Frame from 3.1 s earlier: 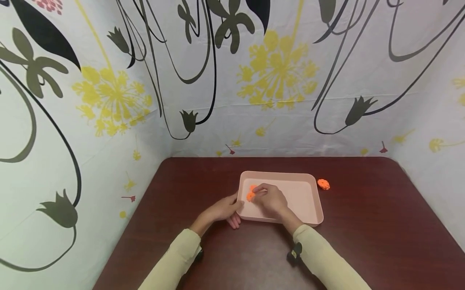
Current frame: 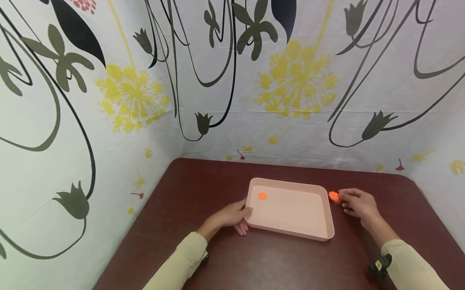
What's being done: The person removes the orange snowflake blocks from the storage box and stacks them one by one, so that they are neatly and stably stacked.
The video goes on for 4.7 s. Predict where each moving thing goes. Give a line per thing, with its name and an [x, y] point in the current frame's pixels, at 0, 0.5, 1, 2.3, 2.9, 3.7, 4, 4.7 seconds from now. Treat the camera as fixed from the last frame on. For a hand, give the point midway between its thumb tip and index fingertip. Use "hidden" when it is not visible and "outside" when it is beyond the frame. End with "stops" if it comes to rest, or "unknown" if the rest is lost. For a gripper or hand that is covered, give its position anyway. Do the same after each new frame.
orange snowflake block: [262, 197] [262, 197] [262, 197] [262, 197] [264, 197] [265, 197] [269, 197] [285, 188]
right hand: [344, 193] [332, 182] [297, 185] [267, 196] [267, 198] [268, 198] [272, 196] [292, 188]

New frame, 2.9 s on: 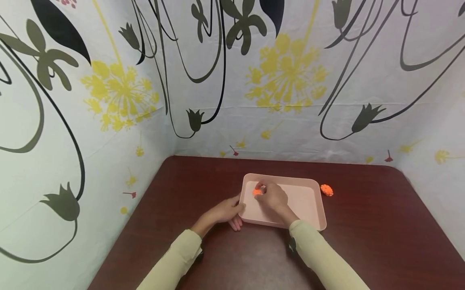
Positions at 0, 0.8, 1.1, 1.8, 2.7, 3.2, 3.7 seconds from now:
orange snowflake block: [257, 192] [259, 192] [262, 192] [278, 183] [323, 178] [326, 186] [326, 187]
right hand: [261, 193] [262, 192] [266, 191] [285, 182] [330, 178] [334, 184] [334, 186]

